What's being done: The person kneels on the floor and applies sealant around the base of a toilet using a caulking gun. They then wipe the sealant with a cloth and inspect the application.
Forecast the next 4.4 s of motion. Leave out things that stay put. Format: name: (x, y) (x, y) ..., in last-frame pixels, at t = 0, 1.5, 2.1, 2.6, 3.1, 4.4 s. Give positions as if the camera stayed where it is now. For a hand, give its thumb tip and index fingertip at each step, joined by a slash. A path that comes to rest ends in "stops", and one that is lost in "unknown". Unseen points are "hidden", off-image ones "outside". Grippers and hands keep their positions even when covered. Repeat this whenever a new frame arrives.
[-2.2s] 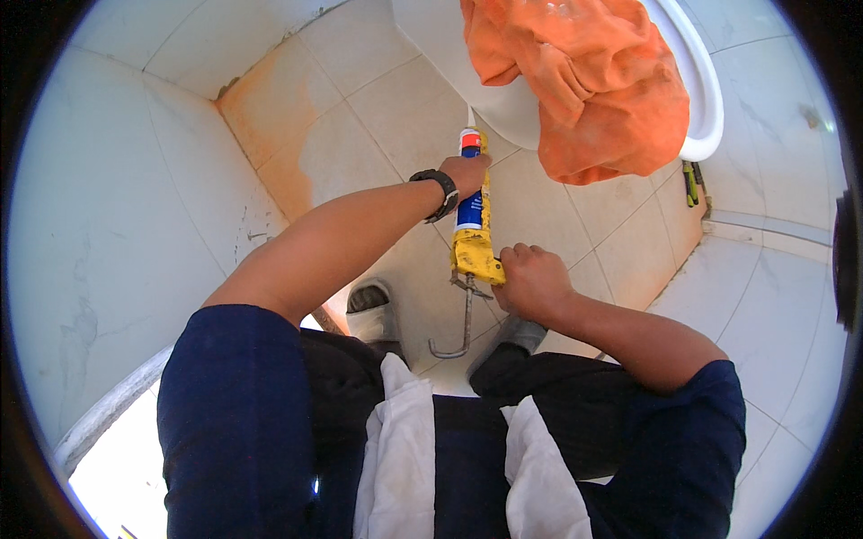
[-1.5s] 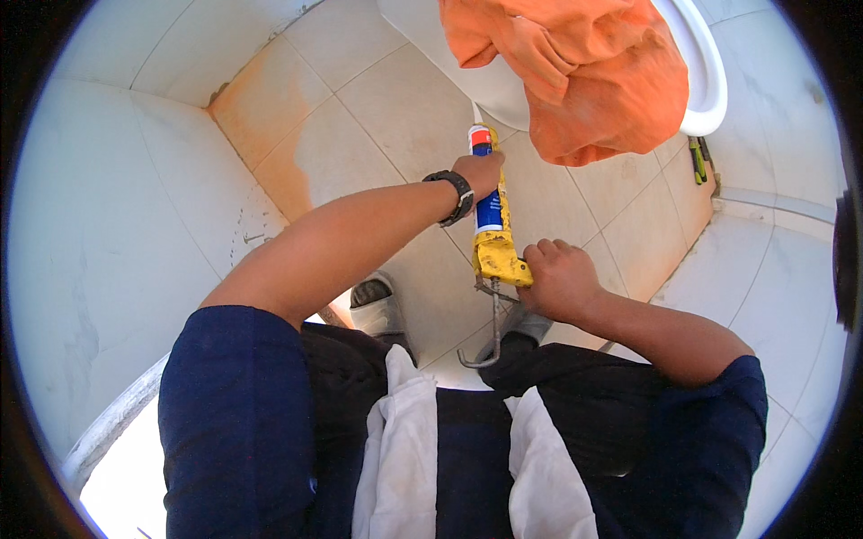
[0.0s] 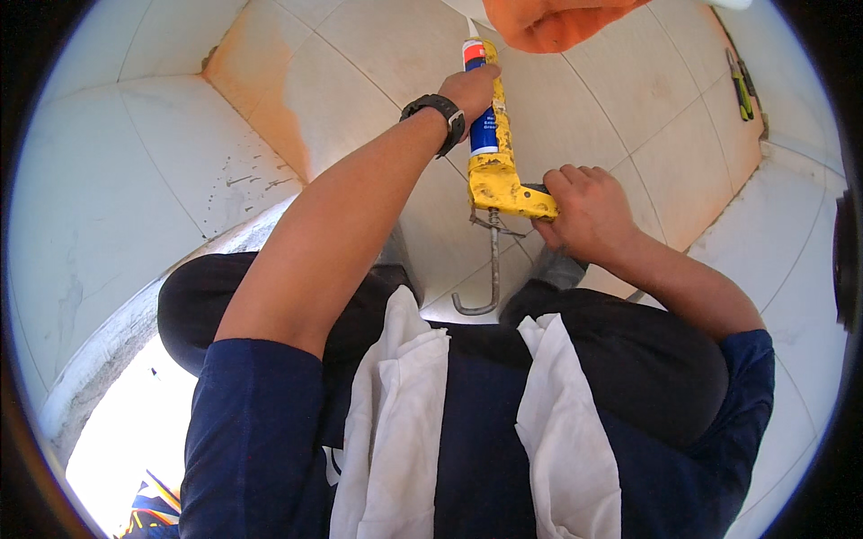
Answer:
yellow caulking gun with sealant tube: (487, 140) (500, 127) (504, 129) (501, 134) (497, 137) (489, 150)
left hand: (495, 64)/(493, 84) (486, 39)/(487, 57) (472, 32)/(488, 59) (455, 30)/(481, 61) (434, 26)/(472, 59) (405, 49)/(434, 69)
right hand: (540, 219)/(555, 195) (566, 209)/(577, 182) (583, 200)/(589, 179) (595, 196)/(596, 177) (610, 194)/(608, 179) (595, 173)/(611, 152)

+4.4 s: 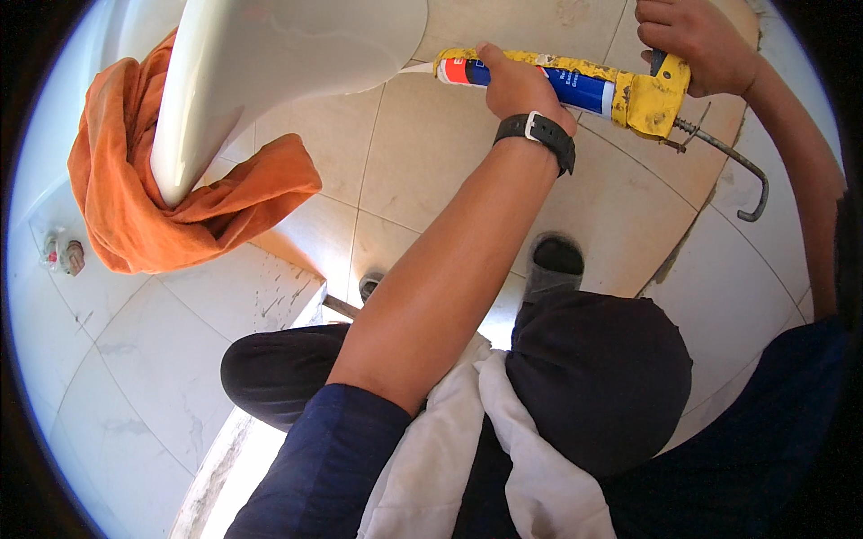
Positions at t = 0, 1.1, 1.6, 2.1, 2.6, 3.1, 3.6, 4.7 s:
yellow caulking gun with sealant tube: (584, 89) (587, 91) (592, 86) (599, 81) outside (630, 83) (618, 78) (617, 80)
left hand: (479, 48)/(506, 59) (481, 53)/(507, 67) (480, 49)/(517, 67) (483, 39)/(527, 59) outside (571, 22)/(580, 38) (562, 26)/(568, 39) (554, 28)/(561, 39)
right hand: (659, 63)/(655, 37) (656, 60)/(654, 30) (659, 51)/(659, 21) (668, 48)/(670, 19) (763, 85)/(767, 80) (668, 152)/(639, 148) (657, 141)/(629, 145) (649, 142)/(634, 169)

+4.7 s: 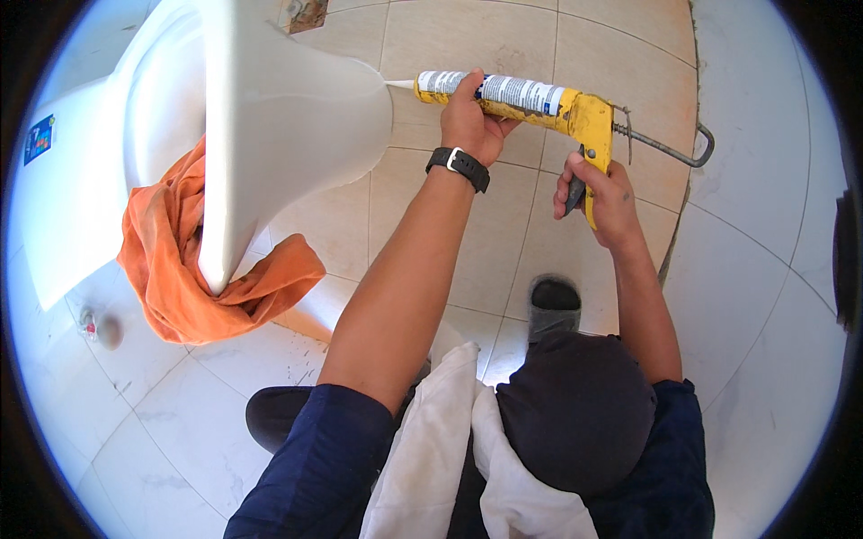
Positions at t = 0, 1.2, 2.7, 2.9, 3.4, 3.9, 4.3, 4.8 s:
yellow caulking gun with sealant tube: (535, 102) (550, 111) stops
left hand: (474, 71)/(485, 77) (488, 75)/(497, 79) (495, 78)/(507, 88) stops
right hand: (570, 152)/(566, 178) (575, 161)/(572, 183) (577, 172)/(569, 195) (576, 176)/(568, 194) (570, 182)/(564, 199) (567, 181)/(560, 200) (567, 181)/(560, 202) (590, 159)/(580, 180)

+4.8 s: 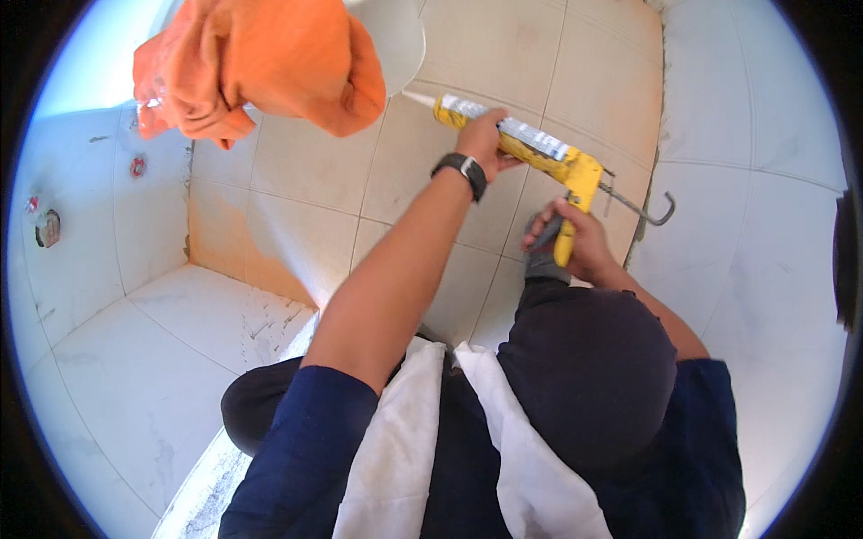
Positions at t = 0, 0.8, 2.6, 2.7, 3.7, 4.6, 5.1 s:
yellow caulking gun with sealant tube: (534, 148) (539, 126) (578, 43) stops
left hand: (504, 106)/(511, 117) (501, 108)/(506, 112) (302, 466)/(310, 450) (308, 456)/(317, 444) (329, 408)/(329, 412) (340, 412)/(336, 414) (377, 416)/(376, 420)
right hand: (556, 199)/(541, 211) (616, 142)/(573, 150) (418, 50)/(396, 28) (416, 48)/(393, 25) (421, 72)/(397, 45) (438, 160)/(405, 163) (470, 196)/(444, 189)

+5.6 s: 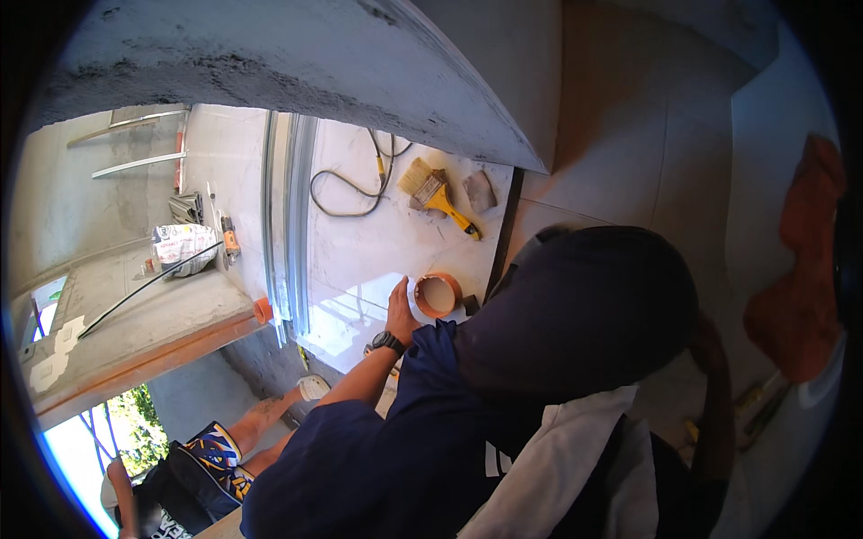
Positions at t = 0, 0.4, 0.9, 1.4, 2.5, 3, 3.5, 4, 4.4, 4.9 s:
orange plastic pipe ring: (437, 295) (387, 262) (823, 361) (820, 352) (807, 349) (810, 339) (809, 328) (788, 222) (776, 212) (769, 208)
left hand: (431, 321)/(404, 276) (402, 283)/(359, 239) unknown
right hand: (684, 334)/(684, 295) (700, 352)/(697, 299) unknown

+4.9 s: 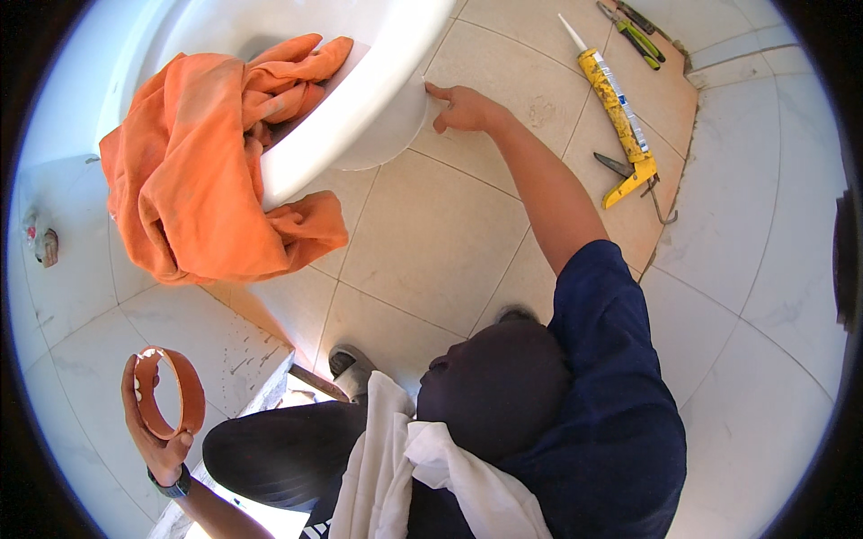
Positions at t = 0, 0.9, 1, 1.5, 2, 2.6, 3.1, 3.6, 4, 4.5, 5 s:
orange plastic pipe ring: (167, 393) (172, 388) (173, 387) (175, 387) (178, 386) stops
left hand: (189, 438)/(131, 356) (190, 432)/(134, 344) (192, 432)/(136, 343) (193, 431)/(139, 342) (197, 430)/(144, 339) (194, 432)/(143, 342) (197, 433)/(145, 341) stops
right hand: (443, 131)/(428, 87) (413, 174)/(429, 120) (409, 177)/(428, 124) (399, 186)/(423, 130) (389, 192)/(422, 134) (377, 198)/(417, 141) (368, 206)/(411, 147) (360, 205)/(409, 150) (359, 208)/(406, 152) (353, 211)/(401, 156) (344, 211)/(396, 160)

